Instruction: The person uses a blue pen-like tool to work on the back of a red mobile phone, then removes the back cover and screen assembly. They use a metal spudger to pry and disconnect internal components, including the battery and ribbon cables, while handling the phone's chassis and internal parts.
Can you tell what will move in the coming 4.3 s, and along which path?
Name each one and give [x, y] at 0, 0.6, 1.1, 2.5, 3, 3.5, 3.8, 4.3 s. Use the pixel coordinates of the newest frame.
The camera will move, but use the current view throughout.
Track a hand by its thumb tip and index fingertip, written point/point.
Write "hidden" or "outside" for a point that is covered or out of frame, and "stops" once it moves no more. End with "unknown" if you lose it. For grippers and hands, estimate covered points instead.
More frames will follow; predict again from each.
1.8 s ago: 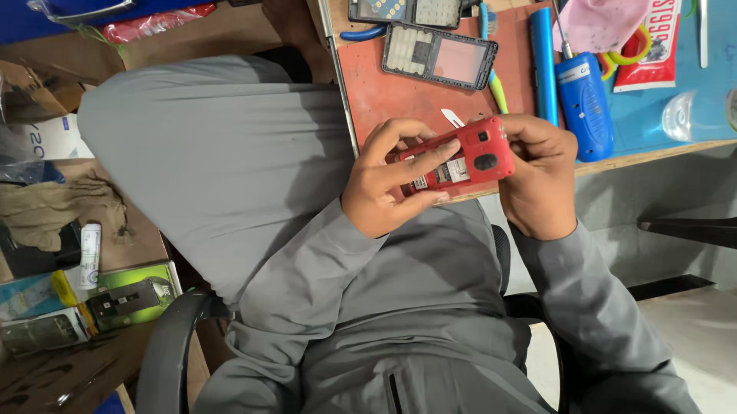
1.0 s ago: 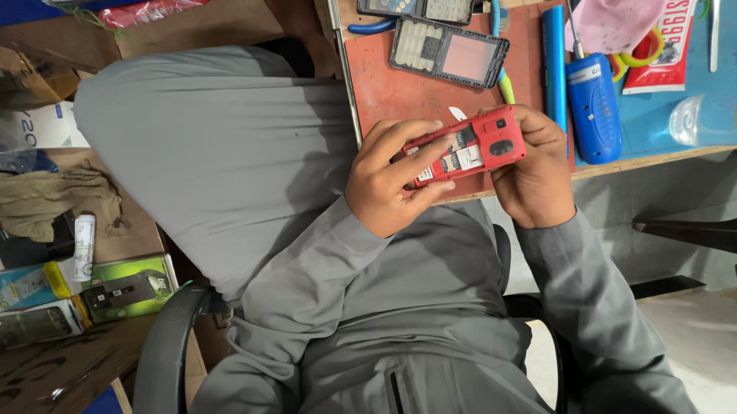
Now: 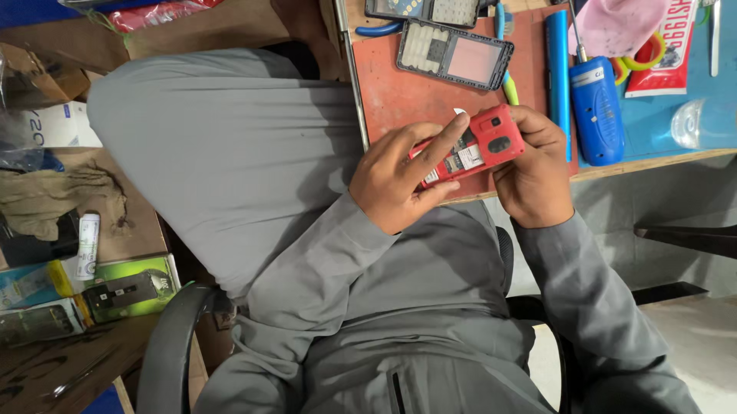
red mobile phone chassis: [465, 149] [457, 148] [454, 145] [410, 123] [428, 131] [439, 145] [447, 153] [449, 154]
thin metal blade: [461, 112] [461, 112] [461, 112] [461, 112] [468, 120] [510, 104] [516, 114] [521, 124]
left hand: [454, 190]/[462, 120] [431, 157]/[465, 128] [422, 148]/[462, 130] [386, 128]/[412, 94] [405, 138]/[435, 110] [411, 147]/[441, 125] [418, 155]/[451, 136] [422, 162]/[452, 139]
right hand: [498, 130]/[494, 116] [507, 125]/[506, 120] [507, 127]/[507, 117] [513, 124]/[522, 116] [468, 131]/[481, 133] [527, 109]/[533, 112] [524, 117]/[530, 111] [527, 124]/[534, 126]

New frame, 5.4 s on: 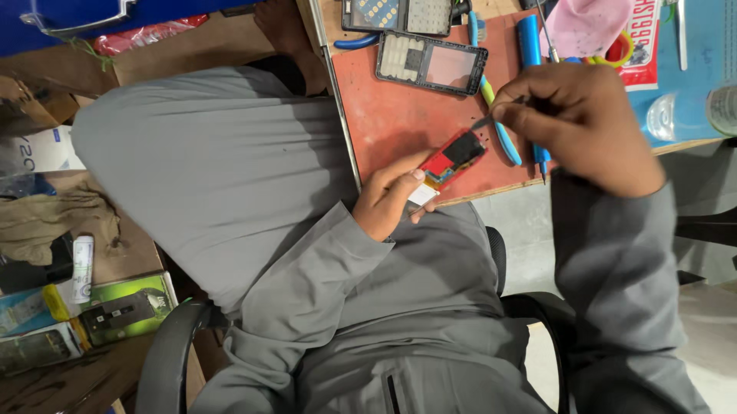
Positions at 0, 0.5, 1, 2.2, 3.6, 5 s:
red mobile phone chassis: [440, 170] [442, 168] [436, 160] [437, 159] [431, 167] [409, 169]
thin metal blade: [486, 120] [482, 118] [473, 110] [468, 117] [441, 127] [462, 118]
left hand: [418, 171]/[442, 154] [417, 166]/[448, 158] [414, 162]/[442, 142] [418, 161]/[442, 142] [417, 164]/[438, 139] [384, 148]/[417, 123]
right hand: [505, 112]/[497, 116] [503, 104]/[495, 108] [496, 105]/[495, 99] [483, 104]/[478, 105] [461, 125]/[447, 113] [480, 114]/[481, 123]

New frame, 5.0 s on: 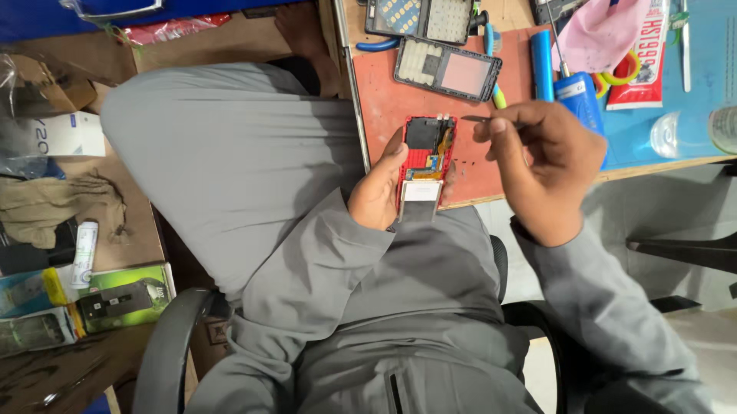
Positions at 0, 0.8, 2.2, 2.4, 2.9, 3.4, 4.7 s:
thin metal blade: [480, 118] [455, 129] [454, 124] [460, 114] [459, 124] [456, 122] [482, 117]
left hand: [401, 145]/[433, 125] [404, 147]/[443, 127] [396, 140]/[427, 122] [394, 139]/[431, 120] [393, 140]/[428, 125] [398, 141]/[432, 128] [414, 153]/[444, 141]
right hand: [498, 114]/[499, 124] [474, 122]/[469, 131] [469, 132]/[469, 131] [479, 114]/[472, 119] [469, 127]/[470, 126] [478, 117]/[466, 122] [499, 108]/[494, 116]

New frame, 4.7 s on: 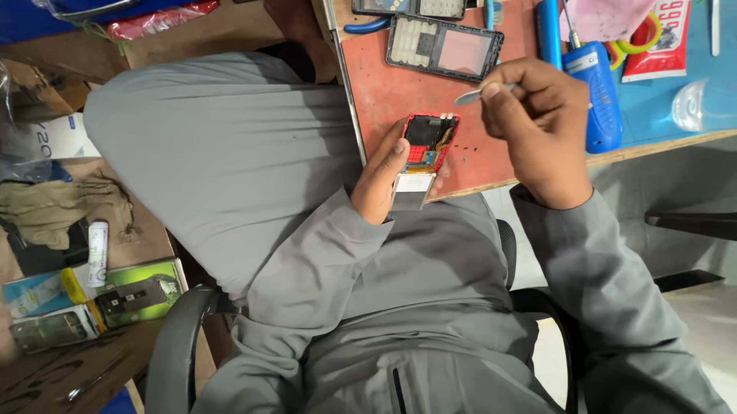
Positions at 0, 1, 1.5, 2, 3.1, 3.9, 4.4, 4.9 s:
red mobile phone chassis: [421, 160] [420, 153] [424, 156] [421, 151] [423, 156] [433, 160] [428, 158] [406, 155]
thin metal blade: [473, 97] [481, 94] [464, 104] [448, 114] [441, 105] [476, 137] [501, 130] [444, 146]
left hand: [401, 140]/[435, 125] [400, 132]/[433, 115] [411, 139]/[443, 120] [402, 133]/[433, 118] [403, 130]/[435, 120] [446, 176]/[451, 148] [447, 173]/[441, 145] [372, 125]/[438, 128]
right hand: [491, 86]/[486, 95] [504, 85]/[498, 97] [464, 124]/[464, 119] [465, 116]/[465, 117] [458, 94]/[448, 100] [490, 126]/[498, 136] [520, 118]/[535, 131] [460, 153]/[460, 153]

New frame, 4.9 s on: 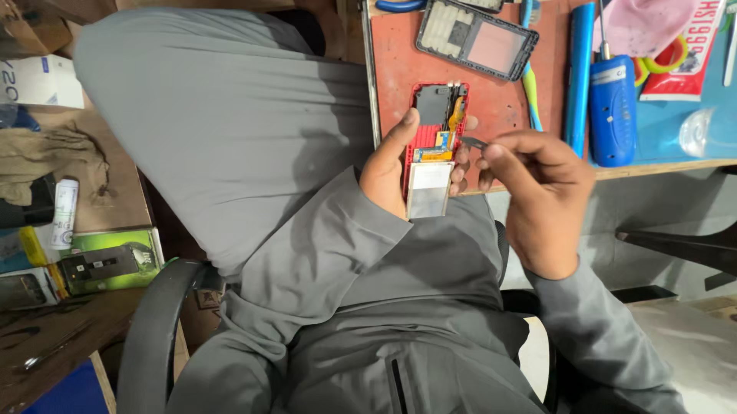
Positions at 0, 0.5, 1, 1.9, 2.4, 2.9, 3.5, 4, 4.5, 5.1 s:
thin metal blade: [477, 144] [457, 137] [465, 133] [470, 131] [480, 130] [476, 127] [484, 116] [483, 118] [486, 116] [493, 118]
left hand: [405, 111]/[471, 124] [410, 116]/[458, 112] [394, 106]/[459, 112] [414, 118]/[460, 136] [411, 109]/[461, 138] [407, 109]/[458, 136] [406, 113]/[471, 130] [420, 127]/[464, 130] [418, 125]/[466, 133] [420, 129]/[468, 147]
right hand: [493, 153]/[492, 153] [470, 149]/[467, 149] [480, 144]/[477, 153] [480, 141]/[485, 149] [500, 136]/[493, 135] [493, 132]/[493, 141] [498, 127]/[501, 131] [497, 134]/[499, 125] [502, 131]/[500, 125] [513, 120]/[507, 130]

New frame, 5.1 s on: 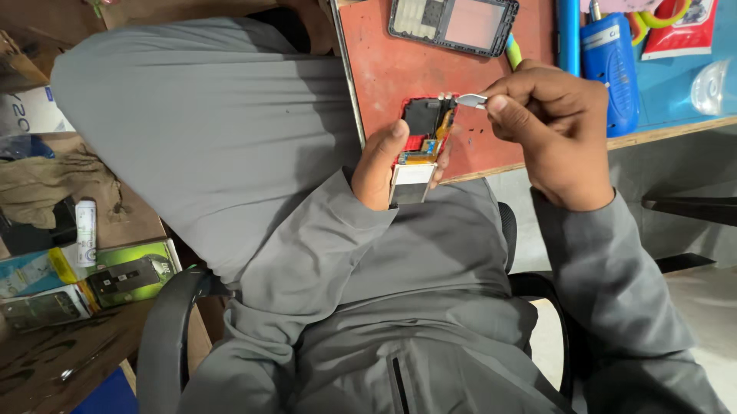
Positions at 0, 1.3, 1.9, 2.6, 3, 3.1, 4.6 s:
red mobile phone chassis: [420, 147] [439, 172] [441, 181] [449, 192] [447, 189] [450, 194] [415, 153]
thin metal blade: [473, 101] hidden [506, 162] [505, 175] [501, 173] [505, 181] [462, 110]
left hand: [396, 122]/[454, 134] [441, 202]/[450, 138] [455, 215]/[452, 142] [462, 224]/[461, 155] [457, 223]/[460, 152] [458, 230]/[464, 162] [380, 135]/[449, 134]
right hand: [494, 101]/[490, 112] [526, 116]/[528, 124] [569, 151]/[532, 149] [576, 166]/[517, 157] [563, 169]/[513, 155] [568, 178]/[515, 164] [488, 123]/[484, 112]

